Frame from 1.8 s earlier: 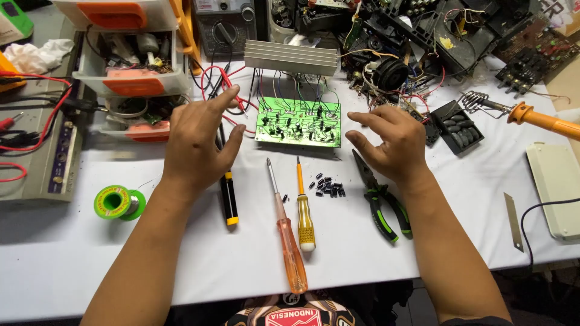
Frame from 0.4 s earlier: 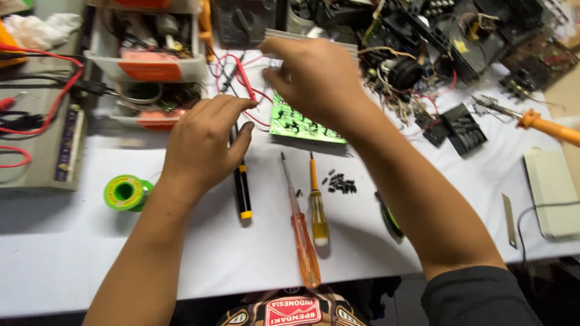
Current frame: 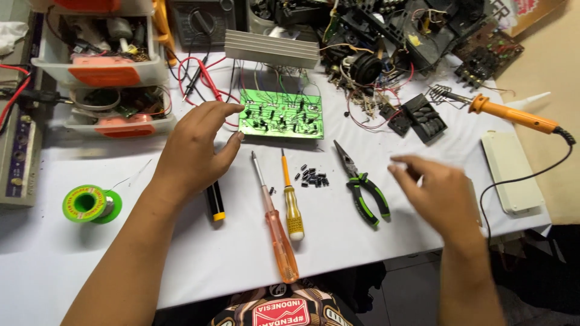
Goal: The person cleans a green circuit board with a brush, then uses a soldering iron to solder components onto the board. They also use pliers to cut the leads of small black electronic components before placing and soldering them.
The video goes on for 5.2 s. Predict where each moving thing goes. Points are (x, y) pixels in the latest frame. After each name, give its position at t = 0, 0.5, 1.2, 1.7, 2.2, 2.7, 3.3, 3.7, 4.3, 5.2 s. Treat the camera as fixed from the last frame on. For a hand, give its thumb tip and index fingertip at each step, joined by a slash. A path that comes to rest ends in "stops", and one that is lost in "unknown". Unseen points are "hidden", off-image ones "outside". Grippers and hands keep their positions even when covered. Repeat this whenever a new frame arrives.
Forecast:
wooden brush with red tip: hidden outside outside outside (391, 113) (397, 95) (341, 25) (314, 50) (268, 88) (272, 86)
left hand: (238, 134)/(241, 110) (241, 135)/(245, 104) (238, 139)/(243, 107) (238, 135)/(244, 111) (239, 126)/(238, 91) (251, 133)/(242, 83) (250, 139)/(237, 88) stops
right hand: (392, 169)/(392, 160) (325, 165)/(323, 163) outside outside (384, 105)/(402, 90) (371, 105)/(376, 96) (309, 32)/(313, 32) (286, 62)/(291, 51) (256, 112)/(254, 89) (259, 106)/(257, 87)

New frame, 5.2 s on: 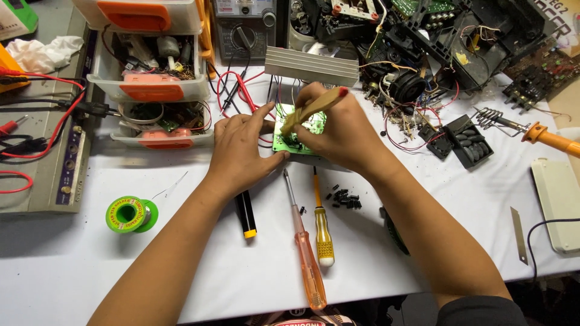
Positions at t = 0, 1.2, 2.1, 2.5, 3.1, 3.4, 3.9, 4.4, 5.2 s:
wooden brush with red tip: (314, 109) (420, 104) (419, 110) (418, 110) (418, 111) (458, 105) (441, 166) (423, 190) (383, 4)
left hand: (283, 157)/(273, 105) (284, 153)/(281, 126) (286, 155)/(286, 124) stops
right hand: (296, 125)/(295, 107) (378, 112)/(391, 98) (374, 116)/(385, 103) (373, 116)/(385, 104) (372, 117)/(384, 105) (399, 111)/(415, 93) (437, 186)/(429, 160) (423, 211)/(427, 187) (378, 17)/(389, 7)

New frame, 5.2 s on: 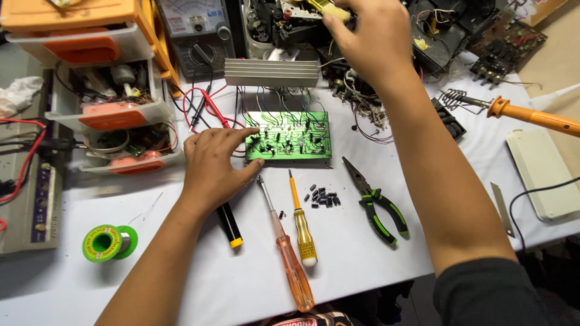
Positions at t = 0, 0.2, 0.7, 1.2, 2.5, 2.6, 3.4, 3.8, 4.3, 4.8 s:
wooden brush with red tip: (321, 5) (320, 19) (320, 19) (320, 19) (320, 19) (320, 19) hidden hidden hidden hidden
orange soldering iron: (510, 110) (510, 110) (512, 112) (552, 100) (315, 146) stops
right hand: (327, 16)/(337, 5) (403, 92)/(405, 102) (537, 117)/(538, 125) (570, 129)/(553, 114) (315, 141)/(320, 138) (315, 139)/(320, 137) (316, 134)/(321, 131) stops

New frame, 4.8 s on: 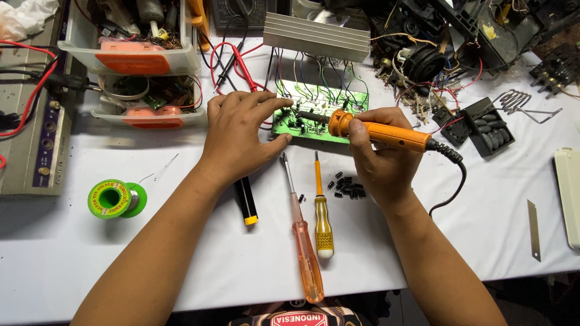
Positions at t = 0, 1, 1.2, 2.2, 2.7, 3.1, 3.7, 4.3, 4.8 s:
orange soldering iron: (355, 127) (354, 126) (354, 127) (354, 129) (353, 129) (354, 129) (353, 129) (370, 133) (489, 120)
right hand: (360, 118)/(363, 115) (356, 117)/(360, 115) (358, 117)/(361, 116) (357, 119)/(361, 117) (357, 118)/(361, 117) (357, 118)/(360, 117) (356, 119)/(359, 117) (375, 121)/(379, 122) (508, 119)/(501, 126)

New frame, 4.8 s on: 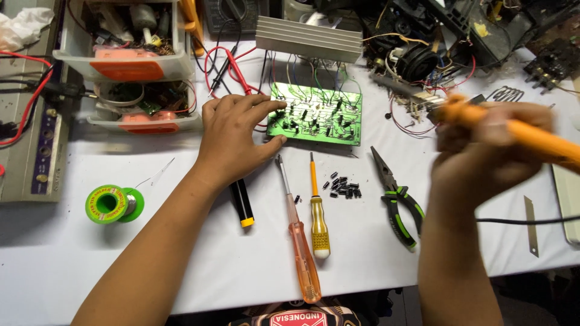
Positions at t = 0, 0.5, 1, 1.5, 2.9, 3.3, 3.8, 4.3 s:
orange soldering iron: (477, 118) outside outside (579, 109) (573, 119) stops
left hand: (283, 138)/(285, 107) (282, 139)/(285, 108) (282, 140)/(285, 108) (283, 139)/(286, 106) (280, 140)/(286, 103) (281, 140)/(287, 106) (280, 140)/(286, 106) (281, 138)/(280, 94)
right hand: (496, 116)/(490, 123) outside outside outside (385, 107)/(386, 102) (371, 115)/(370, 123) (363, 119)/(362, 120) (369, 113)/(368, 113)

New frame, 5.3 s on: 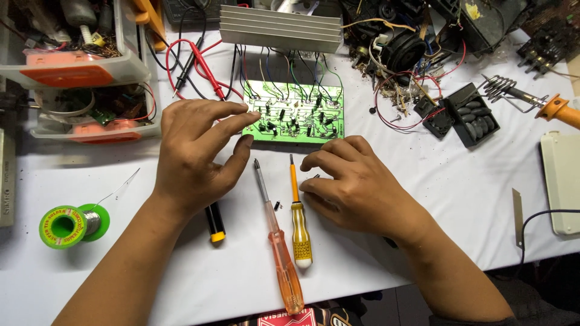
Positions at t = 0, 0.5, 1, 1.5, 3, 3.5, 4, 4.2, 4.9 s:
small black capacitor: hidden hidden hidden hidden hidden (317, 155) (299, 163) (302, 163) (249, 123)
left hand: (248, 133)/(255, 117) (247, 133)/(256, 120) (247, 133)/(256, 122) (248, 135)/(256, 122) (248, 132)/(258, 125) (286, 165)/(289, 158) (305, 165)/(292, 170) (302, 163)/(291, 170) (250, 130)/(244, 131)
right hand: (302, 191)/(310, 189) (336, 181)/(333, 180) (337, 179)/(332, 179) (323, 173)/(327, 171) (318, 179)/(329, 187) (320, 159)/(319, 157) (305, 165)/(303, 165) (305, 165)/(303, 165) (369, 149)/(367, 132)

